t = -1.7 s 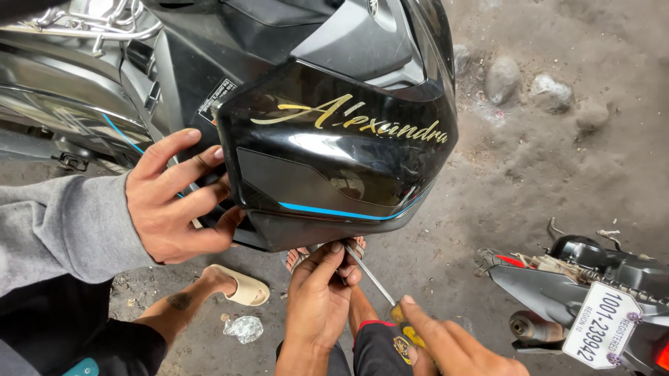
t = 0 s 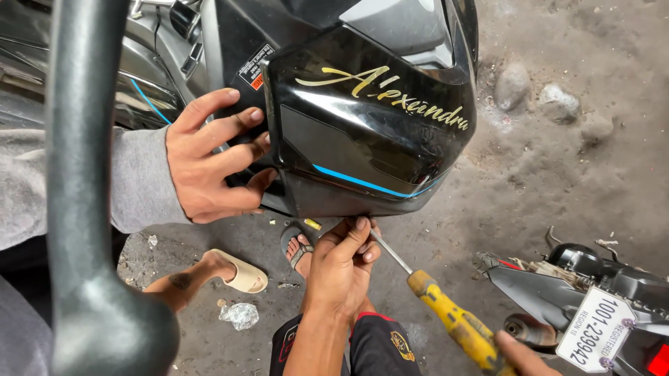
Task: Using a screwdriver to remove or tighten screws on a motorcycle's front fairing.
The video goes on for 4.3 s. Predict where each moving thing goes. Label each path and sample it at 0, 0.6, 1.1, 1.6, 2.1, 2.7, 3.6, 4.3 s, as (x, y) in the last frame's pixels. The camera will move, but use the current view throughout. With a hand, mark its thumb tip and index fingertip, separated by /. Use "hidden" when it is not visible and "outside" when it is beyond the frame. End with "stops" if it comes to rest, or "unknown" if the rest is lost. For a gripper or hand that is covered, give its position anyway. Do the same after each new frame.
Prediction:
left hand: (367, 223)/(369, 222) (373, 228)/(376, 229) (374, 231)/(379, 239) (369, 231)/(379, 241) (367, 224)/(377, 240) (349, 221)/(336, 216) (371, 219)/(332, 209) (370, 216)/(312, 217)
right hand: (535, 368)/(536, 330) (440, 347)/(489, 266) (482, 365)/(491, 346) (469, 319)/(448, 326) (464, 331)/(475, 349) (443, 299)/(440, 328) (420, 346)/(421, 285) (430, 321)/(423, 286)

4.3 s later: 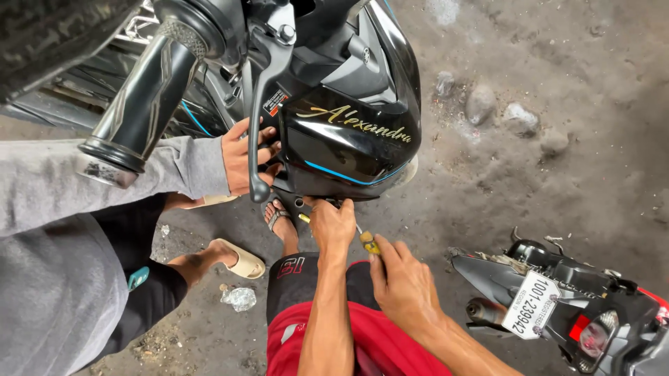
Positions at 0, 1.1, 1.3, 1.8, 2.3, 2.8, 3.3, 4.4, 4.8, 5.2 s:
yellow-handled screwdriver: (370, 243) (370, 243) (374, 246) (372, 243) (370, 238) (365, 236) (372, 235) stops
left hand: (345, 202)/(304, 203) (336, 208)/(335, 215) (341, 209)/(348, 207) (340, 209)/(346, 214) (341, 207)/(339, 213) (346, 206)/(344, 214) (333, 201)/(338, 210) (374, 190)/(328, 191) (377, 190)/(332, 198) (377, 188)/(337, 198)
right hand: (374, 260)/(371, 240) (387, 273)/(387, 248) (388, 275)/(389, 248) (384, 279)/(384, 248) (386, 275)/(375, 240) (373, 269)/(369, 233) (375, 244)/(373, 237) (379, 246)/(387, 237) (380, 239)/(393, 241) (382, 241)/(397, 247)

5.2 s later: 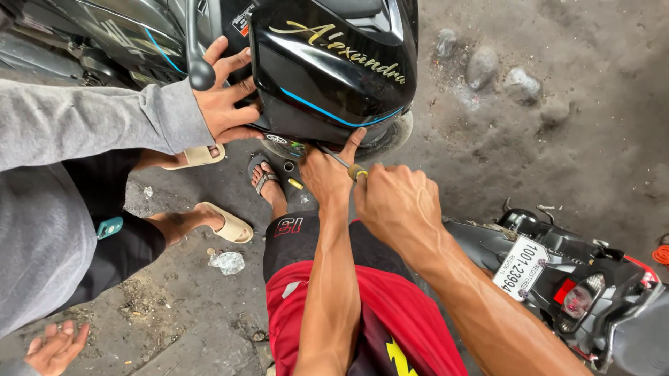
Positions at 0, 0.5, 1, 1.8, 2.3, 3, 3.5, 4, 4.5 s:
left hand: (363, 130)/(319, 144) (363, 130)/(329, 136) (361, 134)/(331, 138) (365, 130)/(319, 147) (363, 131)/(323, 142) (363, 131)/(326, 134) (363, 134)/(332, 134) stops
right hand: (364, 181)/(381, 191) (369, 179)/(382, 185) (363, 186)/(375, 180) (362, 194)/(379, 188) (368, 195)/(372, 179) (376, 193)/(368, 173) (369, 208)/(377, 178) (375, 195)/(377, 175) (373, 194)/(378, 175)

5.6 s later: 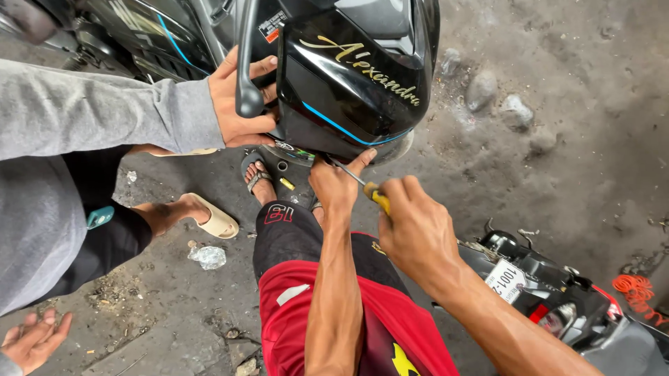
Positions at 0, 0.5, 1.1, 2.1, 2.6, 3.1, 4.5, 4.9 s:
right hand: (383, 217)/(384, 194) (373, 229)/(380, 201) (382, 209)/(382, 190) (368, 240)/(384, 205) (399, 206)/(387, 200) (381, 200)/(381, 201) (388, 209)/(392, 187) (382, 199)/(384, 196)

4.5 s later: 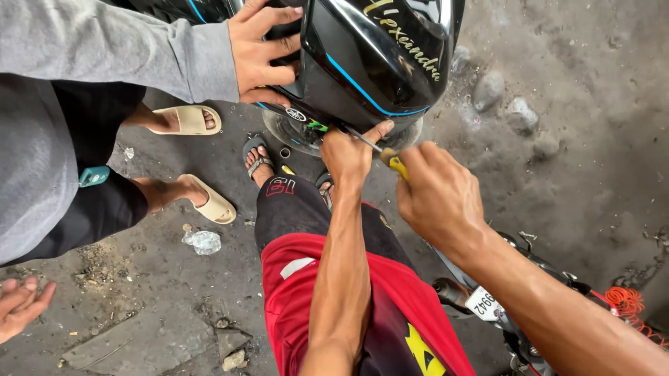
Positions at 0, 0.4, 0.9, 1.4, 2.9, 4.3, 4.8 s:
yellow-handled screwdriver: (392, 160) (388, 161) (393, 160) (390, 151) (385, 147) (393, 144) (391, 155)
right hand: (400, 181)/(405, 159) (394, 170)/(396, 169) (398, 155)/(395, 165) (397, 156)/(402, 177) (395, 162)/(401, 150) (396, 152)/(406, 150) (392, 146)/(394, 161)

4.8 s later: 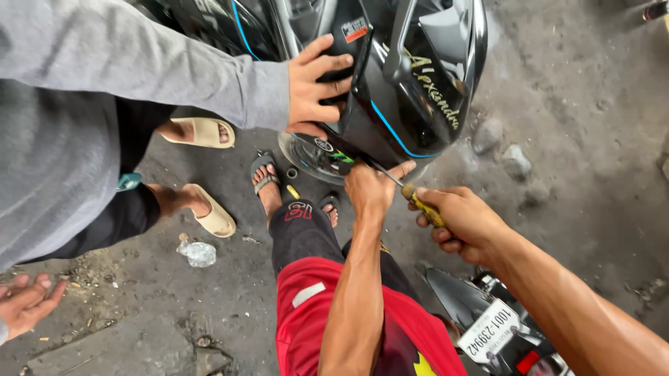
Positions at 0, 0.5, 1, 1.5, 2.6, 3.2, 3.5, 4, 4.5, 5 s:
right hand: (416, 188)/(414, 200) (413, 197)/(416, 203) (414, 205)/(414, 187) (415, 206)/(419, 192) (422, 211)/(427, 193) (412, 209)/(425, 193) (415, 193)/(412, 185) (419, 202)/(410, 182) (414, 203)/(424, 188) (414, 200)/(421, 186)

